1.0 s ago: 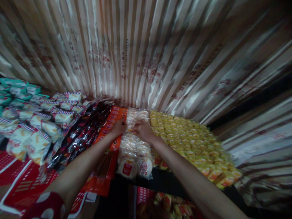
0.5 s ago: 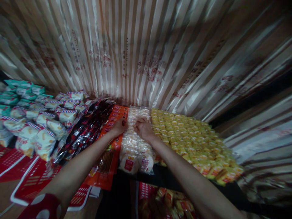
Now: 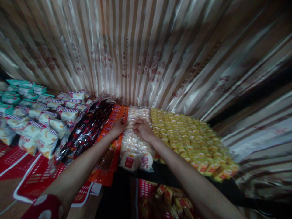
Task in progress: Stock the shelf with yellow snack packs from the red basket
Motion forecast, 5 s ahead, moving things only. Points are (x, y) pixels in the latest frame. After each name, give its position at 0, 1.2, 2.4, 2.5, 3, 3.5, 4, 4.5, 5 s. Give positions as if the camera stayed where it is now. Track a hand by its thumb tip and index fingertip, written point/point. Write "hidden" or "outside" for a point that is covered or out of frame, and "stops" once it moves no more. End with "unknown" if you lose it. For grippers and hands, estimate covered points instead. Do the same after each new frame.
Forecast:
left hand: (126, 124)/(125, 123) (126, 131)/(127, 131) (124, 134)/(124, 135) (124, 134)/(124, 135) unknown
right hand: (134, 130)/(134, 131) (134, 134)/(133, 133) (134, 143)/(133, 143) (134, 142)/(133, 142) (133, 144)/(133, 144) (132, 144)/(134, 143) (132, 150)/(132, 150) (135, 142)/(135, 140) (152, 110)/(149, 111)

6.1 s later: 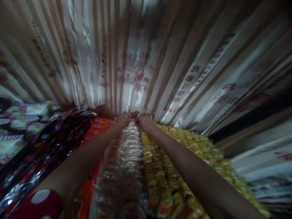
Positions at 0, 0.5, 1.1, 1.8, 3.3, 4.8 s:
left hand: (128, 120)/(131, 118) (130, 121)/(131, 123) (130, 123)/(130, 125) (129, 124)/(129, 125) (130, 134)/(128, 136) (129, 141)/(129, 140)
right hand: (138, 123)/(136, 124) (137, 121)/(135, 122) (136, 125)/(136, 126) (135, 131)/(135, 132) (133, 135)/(133, 136) (135, 145)/(134, 146)

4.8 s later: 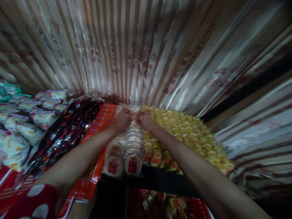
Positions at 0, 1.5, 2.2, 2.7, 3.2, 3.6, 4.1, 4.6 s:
left hand: (133, 118)/(132, 118) (132, 123)/(131, 123) (131, 123)/(131, 123) (131, 128)/(129, 129) (130, 127)/(129, 128) (131, 132)/(130, 131) stops
right hand: (138, 121)/(137, 123) (138, 123)/(139, 125) (138, 130)/(137, 132) (136, 130)/(135, 130) (138, 133)/(138, 133) (138, 132)/(139, 132) (136, 137)/(137, 136) (137, 139)/(137, 141)

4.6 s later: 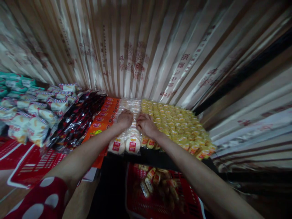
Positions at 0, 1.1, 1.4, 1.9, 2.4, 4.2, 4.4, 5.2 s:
left hand: (132, 118)/(132, 119) (133, 123)/(132, 123) (131, 126)/(130, 126) (131, 125)/(131, 126) (129, 152)/(126, 142) (151, 197)/(155, 198) unknown
right hand: (138, 126)/(137, 127) (139, 129)/(137, 130) (139, 128)/(137, 129) (138, 137)/(140, 137) (139, 133)/(138, 134) unknown

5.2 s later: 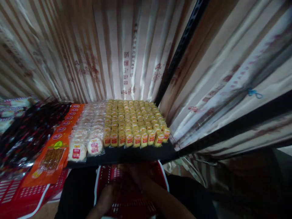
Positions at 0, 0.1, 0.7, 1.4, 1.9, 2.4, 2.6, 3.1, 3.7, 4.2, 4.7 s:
yellow snack pack with red label: hidden hidden (127, 181) (111, 156) (105, 145) stops
left hand: (117, 188)/(123, 186) (117, 186)/(121, 182) (123, 188)/(124, 176) (108, 171)/(108, 159) (104, 163)/(107, 152) (105, 161)/(108, 150) (106, 159)/(108, 147) (107, 171)/(112, 164) (114, 199)/(116, 194) (118, 198)/(119, 191) (117, 192)/(117, 188)
right hand: (127, 167)/(124, 164) (127, 170)/(125, 167) (133, 189)/(130, 177) (115, 159)/(115, 151) (110, 151)/(110, 149) (113, 151)/(111, 146) (114, 150)/(111, 142) (118, 166)/(114, 162) (123, 201)/(116, 191) (124, 192)/(119, 183) unknown

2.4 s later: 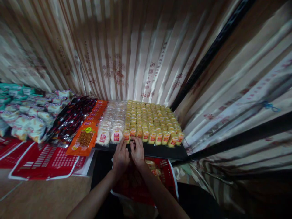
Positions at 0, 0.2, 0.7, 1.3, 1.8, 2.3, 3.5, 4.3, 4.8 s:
yellow snack pack with red label: hidden hidden hidden hidden hidden (131, 175) (135, 157) (132, 138) (132, 137)
left hand: (125, 149)/(127, 141) (126, 147)/(128, 139) (126, 157)/(130, 153) (125, 185)/(127, 183) (128, 186)/(129, 180) (130, 179)/(130, 176) (133, 156)/(136, 145) (127, 148)/(129, 139) (126, 148)/(130, 138)
right hand: (132, 142)/(130, 138) (133, 142)/(130, 135) (136, 154)/(132, 151) (133, 190)/(126, 180) (134, 182)/(129, 174) unknown

